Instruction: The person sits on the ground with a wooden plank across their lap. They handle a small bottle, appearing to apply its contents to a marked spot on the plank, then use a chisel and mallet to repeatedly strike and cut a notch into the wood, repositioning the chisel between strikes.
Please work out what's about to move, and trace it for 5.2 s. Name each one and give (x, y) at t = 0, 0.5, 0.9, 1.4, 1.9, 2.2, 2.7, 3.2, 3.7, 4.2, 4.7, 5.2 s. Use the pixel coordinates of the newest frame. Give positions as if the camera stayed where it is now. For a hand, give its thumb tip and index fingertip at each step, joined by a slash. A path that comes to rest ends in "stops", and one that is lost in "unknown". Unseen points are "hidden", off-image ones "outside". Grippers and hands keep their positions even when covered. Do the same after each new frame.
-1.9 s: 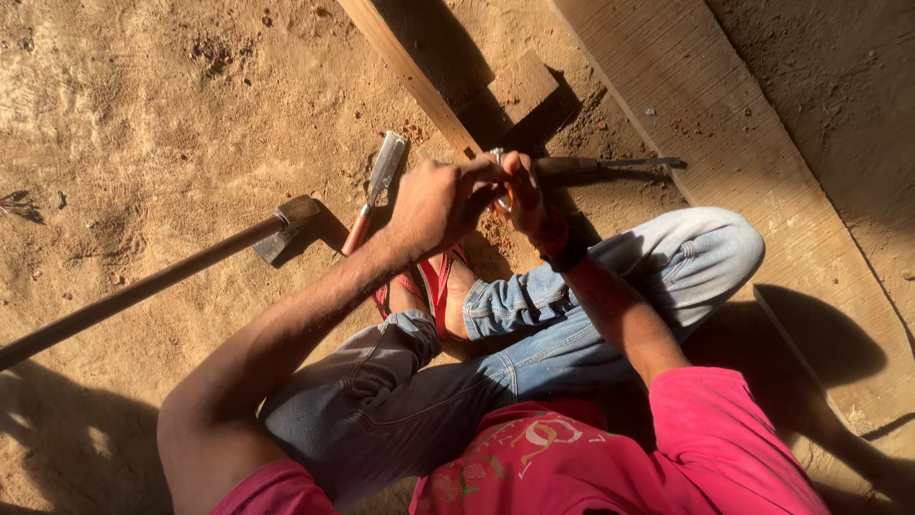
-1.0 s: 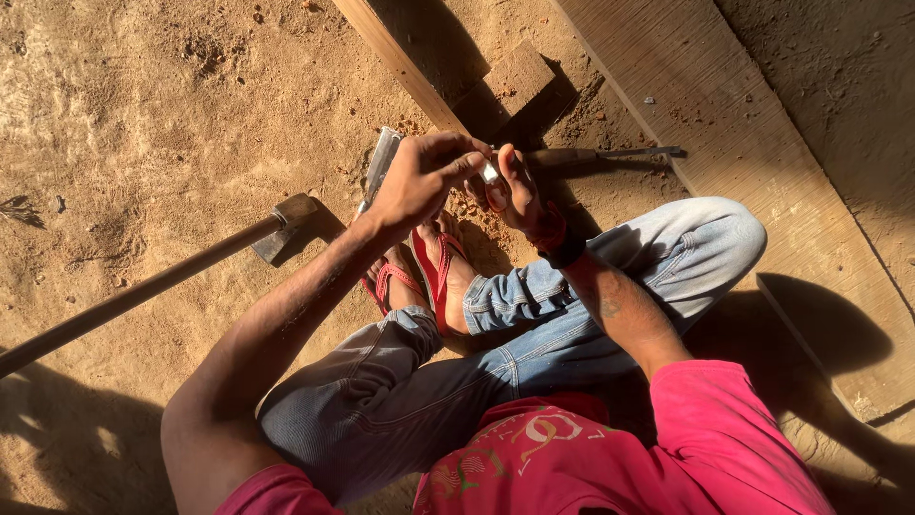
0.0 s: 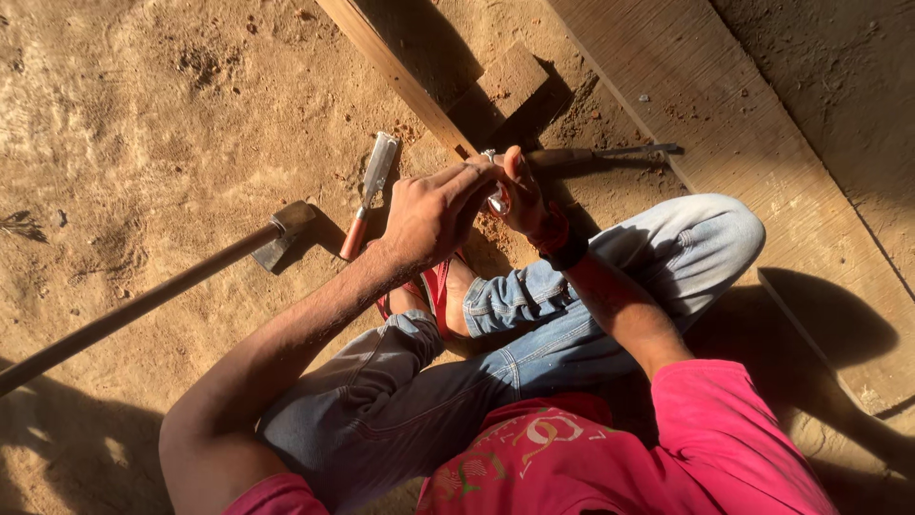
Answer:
small orange bottle with white tip: (497, 199) (493, 198) (490, 198) (486, 197) (477, 199) (478, 199) (492, 210) (484, 211) (473, 194) hidden hidden hidden
left hand: (491, 196)/(497, 172) (472, 169)/(486, 154) (494, 179)/(503, 142) (464, 172)/(480, 165) (455, 173)/(475, 173) (456, 175)/(473, 175) (482, 210)/(492, 185) (477, 202)/(490, 178) (452, 170)/(469, 165) (463, 180)/(475, 170) (474, 129)/(473, 102) (435, 161)/(438, 163)
right hand: (488, 190)/(486, 174) (522, 150)/(496, 172) (533, 131)/(494, 153) (509, 156)/(468, 192) (503, 156)/(473, 203) (503, 157)/(475, 208) (520, 147)/(487, 187) (521, 161)/(472, 205) (504, 170)/(466, 202) (509, 180)/(492, 200) (486, 169)/(490, 184) (452, 221)/(464, 225)

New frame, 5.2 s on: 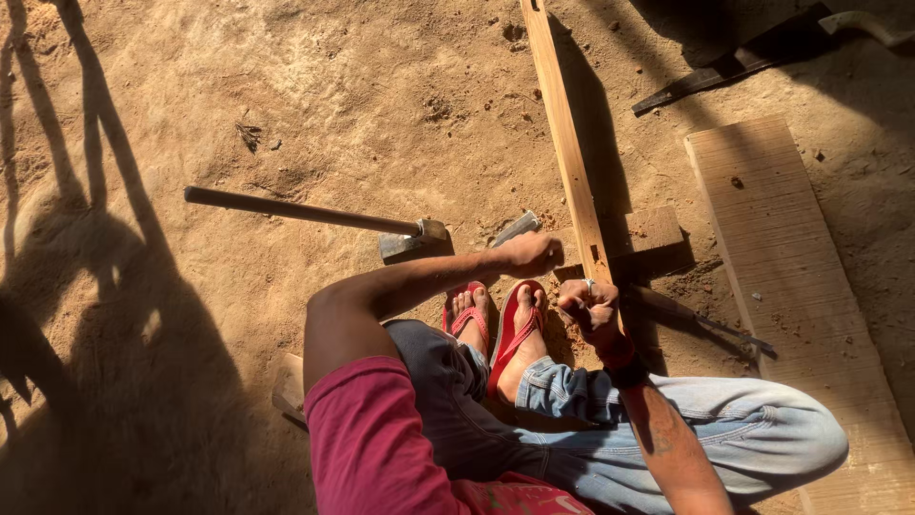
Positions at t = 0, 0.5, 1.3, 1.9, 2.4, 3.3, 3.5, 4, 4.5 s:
left hand: (560, 258)/(560, 261) (514, 291)/(505, 293) (500, 212)/(502, 208) (574, 245)/(569, 244) (612, 318)/(621, 271) (606, 303)/(608, 277) (605, 302)/(603, 282) (605, 319)/(608, 274) (585, 323)/(602, 290)
right hand: (565, 299)/(569, 309) (586, 279)/(588, 303) (573, 283)/(570, 294) (606, 284)/(589, 298) (633, 304)/(599, 297) (625, 309)/(602, 287) (634, 307)/(593, 291) (634, 301)/(588, 288) (606, 315)/(588, 312)

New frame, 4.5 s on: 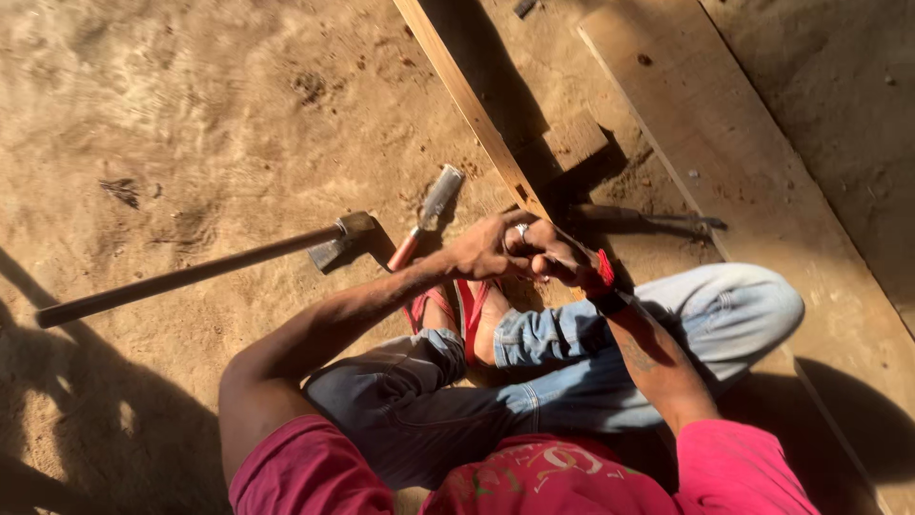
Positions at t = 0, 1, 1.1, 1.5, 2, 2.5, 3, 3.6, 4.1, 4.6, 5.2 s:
small orange bottle with white tip: hidden (498, 228) (505, 227) (514, 226) (526, 224) (540, 213) (539, 219) (514, 213) (519, 213) (513, 204) (384, 284)
left hand: (529, 266)/(539, 223) (495, 193)/(499, 196) (500, 194)/(510, 203) (521, 214)/(519, 215) (535, 254)/(524, 208) (518, 275)/(538, 194) (543, 259)/(540, 196) (518, 239)/(509, 188) (525, 250)/(513, 197) (513, 217)/(509, 176) (393, 273)/(402, 279)
right hand: (536, 265)/(526, 259) (485, 242)/(511, 170) (482, 250)/(515, 168) (476, 250)/(523, 169) (502, 234)/(535, 157) (532, 225)/(531, 159) (581, 173)/(533, 154) (534, 204)/(507, 167) (539, 212)/(506, 172) (534, 208)/(511, 173) (512, 200)/(489, 203)

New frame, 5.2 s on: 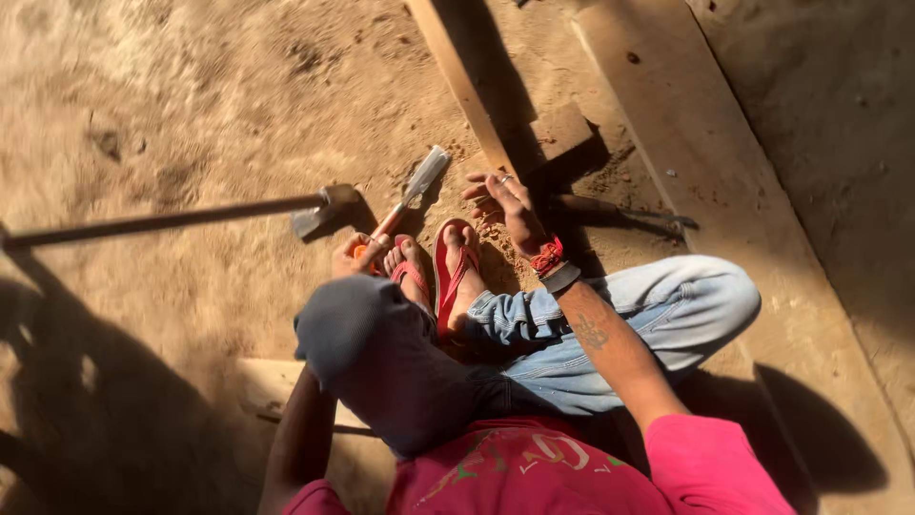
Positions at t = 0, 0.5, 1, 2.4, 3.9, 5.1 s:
small orange bottle with white tip: (362, 255) hidden hidden (407, 389) hidden hidden
long-handled metal adze (mallet): (180, 219) (180, 219) (180, 219) (180, 219) (180, 219) (213, 218)
left hand: (371, 244)/(380, 252) (352, 352)/(326, 382) (369, 363)/(355, 384) (417, 406)/(408, 370) (438, 402)/(418, 379) (314, 223)/(304, 203)
right hand: (492, 177)/(470, 181) (485, 173)/(478, 165) (487, 175)/(482, 164) (445, 423)/(435, 396) outside (511, 256)/(506, 253)

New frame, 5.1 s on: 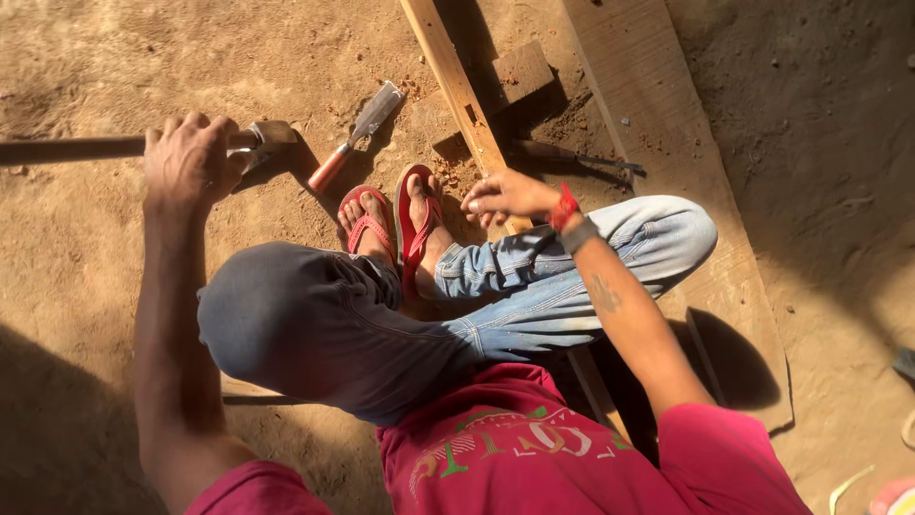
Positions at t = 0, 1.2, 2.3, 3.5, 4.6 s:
long-handled metal adze (mallet): (122, 147) (251, 209) (253, 21) outside outside
narrow chisel with dark wooden handle: (576, 156) hidden (515, 133) outside (464, 41)
narrow wooden plank with notches: (455, 83) (390, 33) outside stops
left hand: (251, 164)/(235, 139) (311, 180)/(322, 188) (309, 103)/(304, 115) (331, 105)/(314, 44) (345, 110)/(326, 44)
right hand: (476, 201)/(469, 199) (452, 86)/(475, 41) (533, 154)/(535, 138) (451, 13)/(470, 31) (423, 72)/(446, 67)

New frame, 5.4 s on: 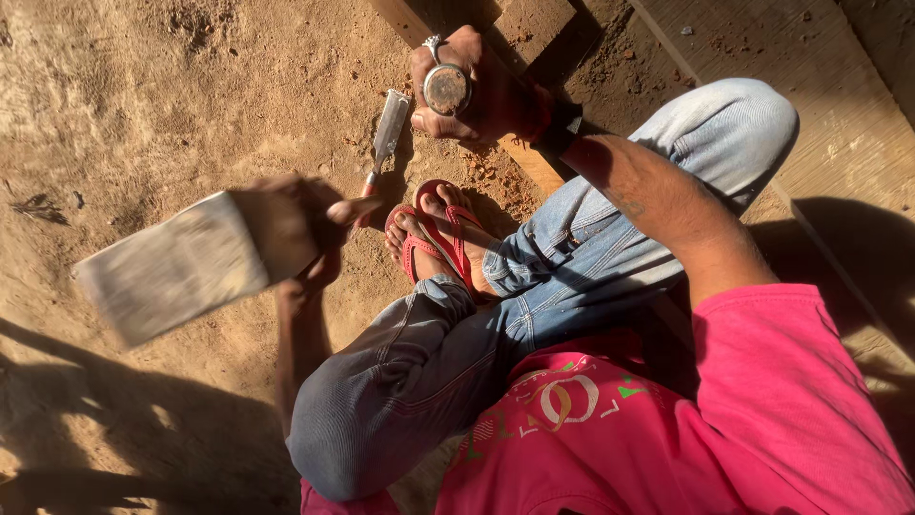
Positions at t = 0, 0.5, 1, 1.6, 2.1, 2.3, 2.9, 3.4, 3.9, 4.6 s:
long-handled metal adze (mallet): (243, 246) (332, 149) (34, 102) (102, 229) (271, 137) (125, 189) (262, 118) (325, 146) (375, 152) (305, 166)
narrow chisel with dark wooden handle: (448, 92) (442, 91) (437, 90) (449, 101) (482, 128) (444, 97) (453, 100) (384, 2) outside (453, 48)
left hand: (343, 225)/(320, 188) (368, 170)/(347, 159) outside outside (263, 146)/(309, 118) outside (333, 135)/(338, 101) (409, 164)/(411, 124) (432, 151)/(425, 133) (391, 135)/(370, 142)
right hand: (412, 123)/(432, 103) (422, 132)/(444, 107) (403, 130)/(427, 106) (422, 136)/(438, 115) (442, 139)/(465, 107) (414, 118)/(436, 101) (419, 126)/(436, 95) (386, 54)/(403, 44) (354, 12)/outside (406, 87)/(426, 57)

